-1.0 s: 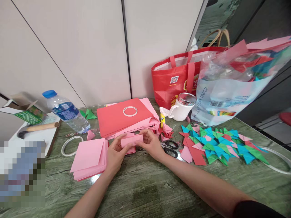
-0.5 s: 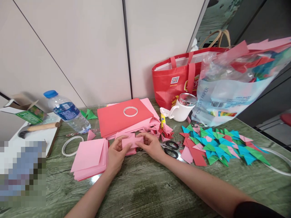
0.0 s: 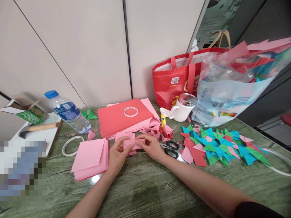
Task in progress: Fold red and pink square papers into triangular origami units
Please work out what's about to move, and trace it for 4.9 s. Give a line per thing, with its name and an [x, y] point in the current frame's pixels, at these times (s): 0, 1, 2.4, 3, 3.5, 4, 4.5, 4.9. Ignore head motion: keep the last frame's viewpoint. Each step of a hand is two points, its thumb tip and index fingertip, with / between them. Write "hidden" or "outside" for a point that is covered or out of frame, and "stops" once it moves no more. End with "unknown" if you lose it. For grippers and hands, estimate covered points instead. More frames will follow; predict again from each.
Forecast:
left hand: [134, 145]/[130, 138] [131, 144]/[130, 140] [135, 146]/[136, 143] [133, 146]/[134, 141] [130, 144]/[131, 140] [128, 142]/[128, 138] stops
right hand: [136, 142]/[134, 140] [136, 142]/[136, 140] [138, 139]/[139, 138] [135, 148]/[137, 134] [136, 146]/[137, 135] [142, 135]/[139, 131] [139, 138]/[139, 135] [144, 135]/[136, 136]

